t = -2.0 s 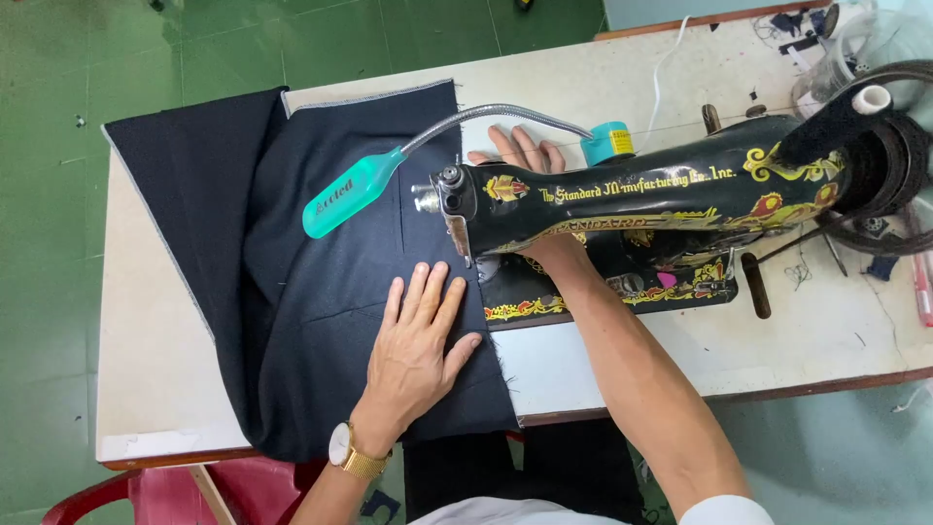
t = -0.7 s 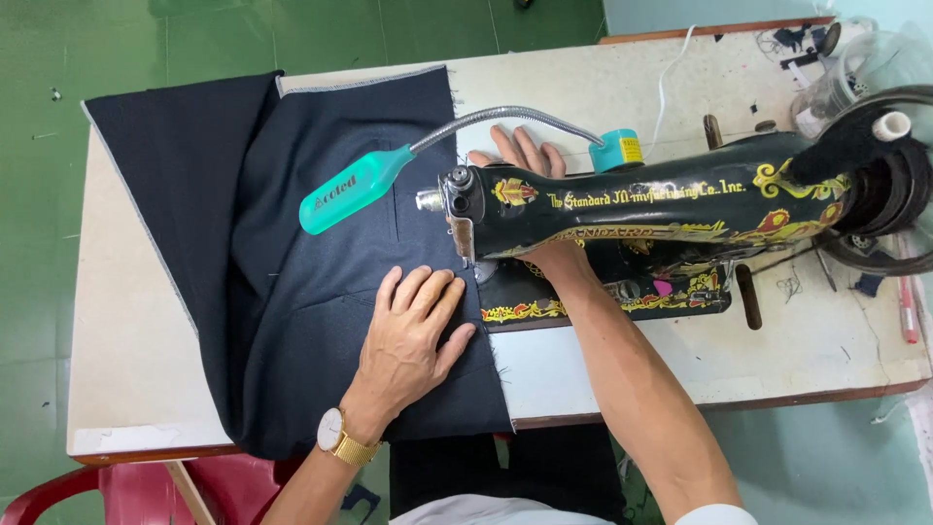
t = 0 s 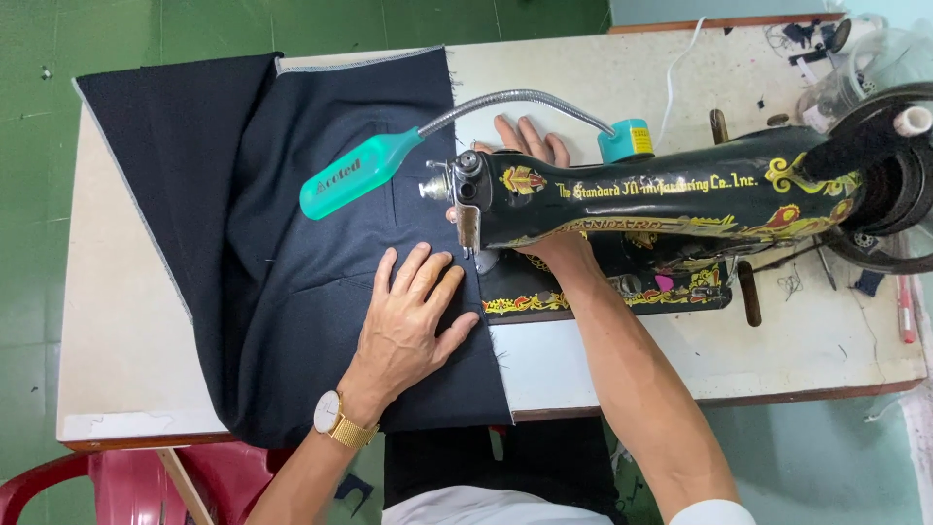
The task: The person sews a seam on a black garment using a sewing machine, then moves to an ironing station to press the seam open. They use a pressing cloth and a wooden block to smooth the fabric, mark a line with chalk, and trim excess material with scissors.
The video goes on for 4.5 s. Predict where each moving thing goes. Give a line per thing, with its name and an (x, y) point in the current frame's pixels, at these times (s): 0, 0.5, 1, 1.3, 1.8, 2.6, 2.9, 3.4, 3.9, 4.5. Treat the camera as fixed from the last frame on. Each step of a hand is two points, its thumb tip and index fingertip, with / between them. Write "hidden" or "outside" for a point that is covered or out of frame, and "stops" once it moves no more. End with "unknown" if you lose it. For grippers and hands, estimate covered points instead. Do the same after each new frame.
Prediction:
left hand: (477, 314)/(462, 272) (477, 310)/(462, 268) (473, 303)/(458, 262) (474, 301)/(460, 259) (474, 296)/(460, 255) (470, 289)/(458, 248) (468, 288)/(457, 246) (467, 284)/(455, 241) stops

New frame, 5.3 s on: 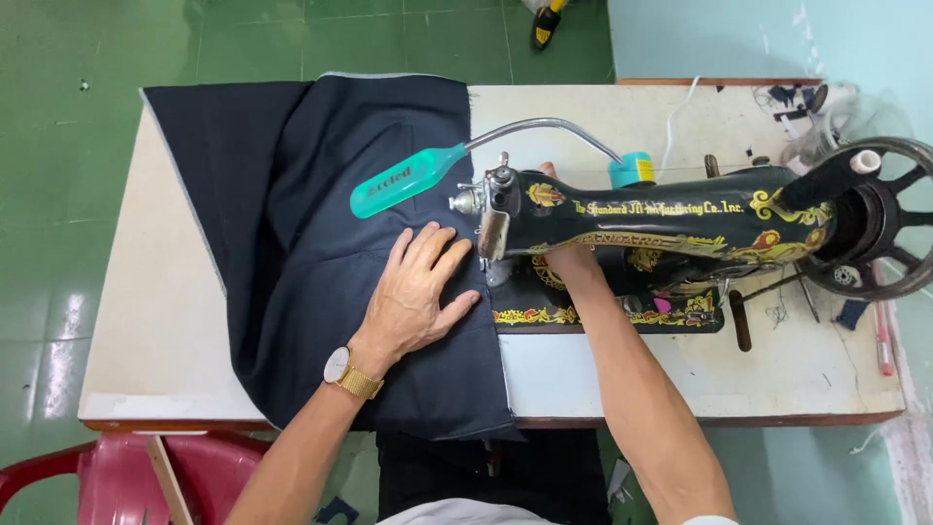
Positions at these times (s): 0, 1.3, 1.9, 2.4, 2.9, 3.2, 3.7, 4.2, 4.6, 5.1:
black trousers garment: (338, 248) (279, 285) (282, 280) (291, 276) (295, 273) (288, 278) (287, 288) (280, 295) (290, 300) (291, 295)
left hand: (478, 293)/(468, 245) (419, 318)/(409, 321) (420, 329)/(417, 331) (421, 317)/(418, 326) (420, 308)/(429, 310) (407, 303)/(417, 303) (386, 311)/(401, 298) (372, 310)/(378, 292) (332, 355)/(313, 323) (302, 278)/(274, 248)
right hand: (550, 157)/(487, 159) (430, 311)/(424, 298) (430, 317)/(423, 310) (439, 312)/(431, 317) (445, 311)/(450, 322) (441, 300)/(433, 283) (434, 302)/(437, 301) (457, 299)/(453, 296) (420, 334)/(416, 314) (365, 354)/(367, 306)

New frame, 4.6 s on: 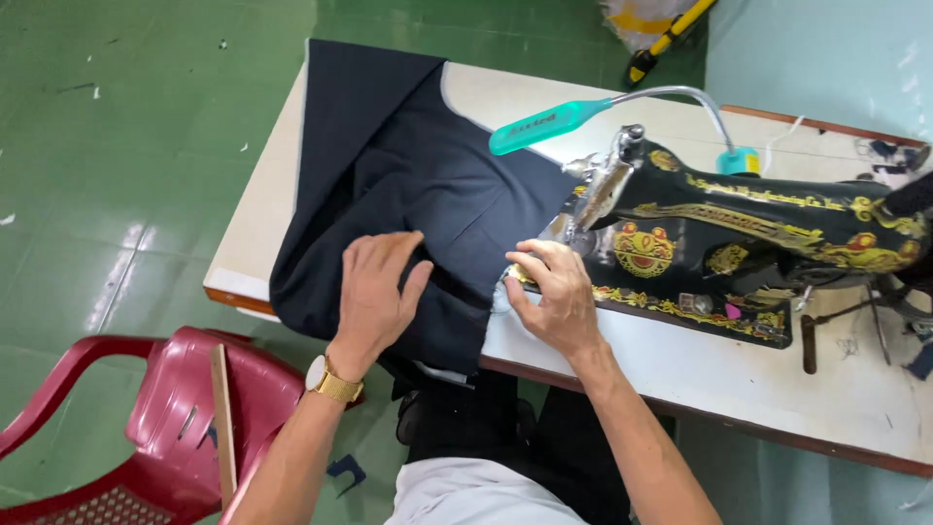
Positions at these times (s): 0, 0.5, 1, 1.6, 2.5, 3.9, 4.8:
black trousers garment: (411, 216) (403, 219) (394, 239) (394, 206) (397, 208) (402, 186) (414, 131)
left hand: (434, 269)/(424, 240) (410, 212)/(395, 181) unknown
right hand: (506, 275)/(507, 257) (458, 278)/(467, 241) (425, 245)/(442, 211) (428, 242)/(443, 209) (433, 237)/(445, 207) (435, 257)/(444, 215) (435, 237)/(445, 205)

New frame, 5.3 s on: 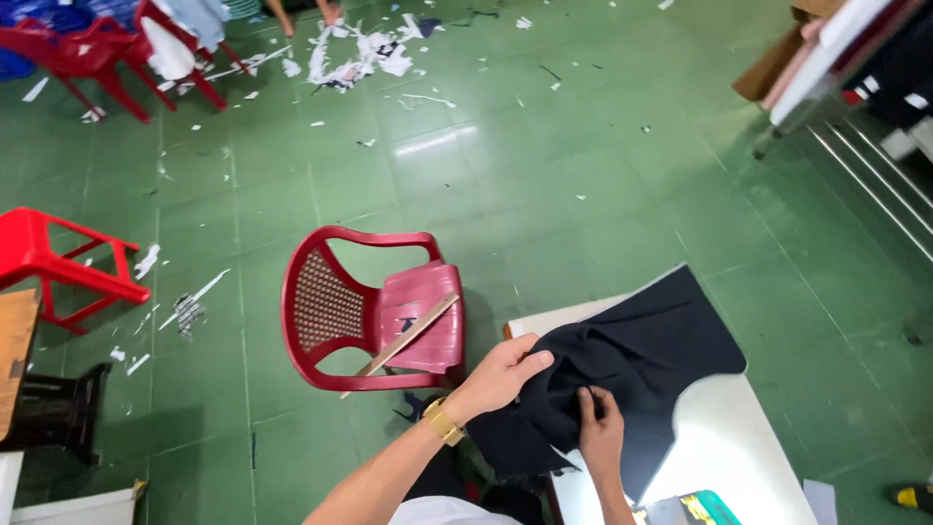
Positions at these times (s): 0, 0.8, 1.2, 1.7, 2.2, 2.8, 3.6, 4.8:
black trousers garment: (620, 379) (231, 297) (147, 246) outside (1, 140) outside outside outside
left hand: (549, 350)/(522, 363) (141, 278)/(165, 265) (69, 254)/(34, 218) outside outside outside outside outside
right hand: (584, 391)/(581, 393) (310, 273)/(311, 276) (233, 185)/(232, 184) (39, 134)/(46, 140) (105, 101)/(118, 110) outside/(210, 12) outside outside

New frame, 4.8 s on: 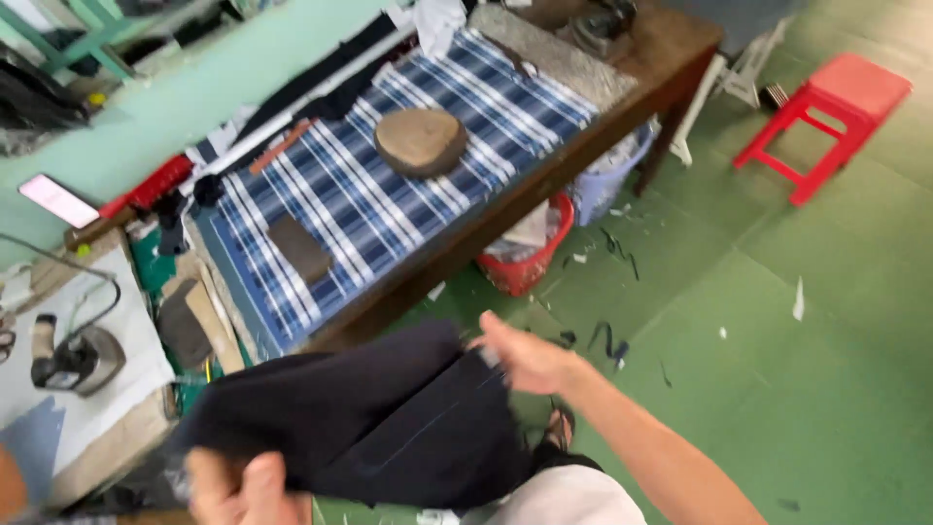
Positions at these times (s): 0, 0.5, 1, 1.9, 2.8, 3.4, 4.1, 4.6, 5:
black trousers garment: (372, 416) (242, 169) outside (406, 78) (400, 88) (382, 49) (398, 105) (396, 90) (394, 89)
right hand: (484, 321)/(476, 372) (281, 127)/(252, 160) outside (592, 21)/outside (467, 115)/(450, 105) (428, 82)/(429, 80) (413, 118)/(403, 113) (415, 119)/(398, 108) (405, 115)/(398, 114)

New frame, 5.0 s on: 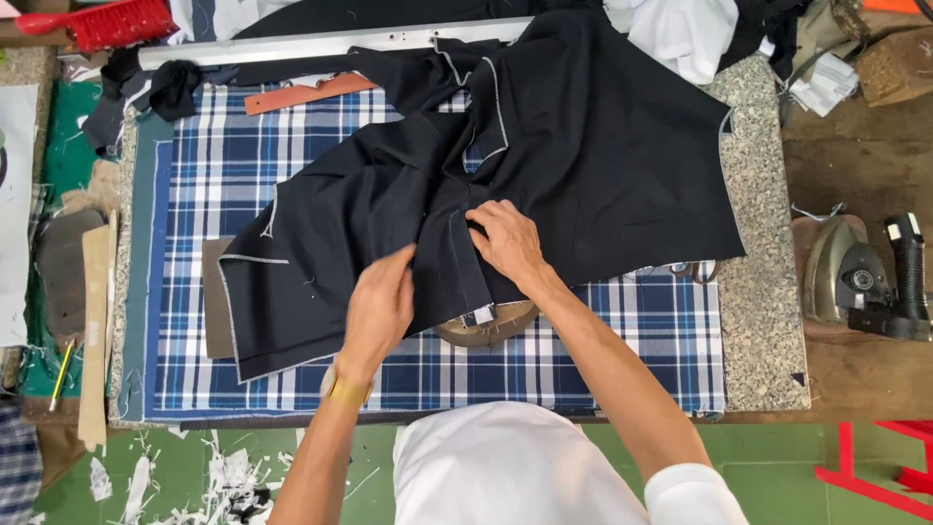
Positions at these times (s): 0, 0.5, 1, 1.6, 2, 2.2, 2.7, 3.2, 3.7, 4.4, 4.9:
black trousers garment: (478, 201) (483, 196) (480, 195) (488, 194) (488, 193) (486, 195) (482, 199) (478, 205) (480, 202) (478, 122) (439, 124)
left hand: (408, 274)/(416, 250) (455, 237)/(461, 210) (471, 239)/(462, 207) (477, 269)/(483, 239) (477, 305)/(488, 286) (477, 312)/(488, 288) (404, 332)/(397, 297) (361, 330)/(366, 296) (351, 313)/(362, 292) (254, 188)/(252, 208) (251, 135)/(252, 140)
right hand: (473, 231)/(465, 219) (471, 221)/(470, 227) (489, 295)/(487, 296) (496, 290)/(489, 285) (509, 291)/(496, 282) (509, 299)/(486, 290) (493, 298)/(479, 280) (507, 307)/(502, 276) (636, 258)/(626, 241) outside outside

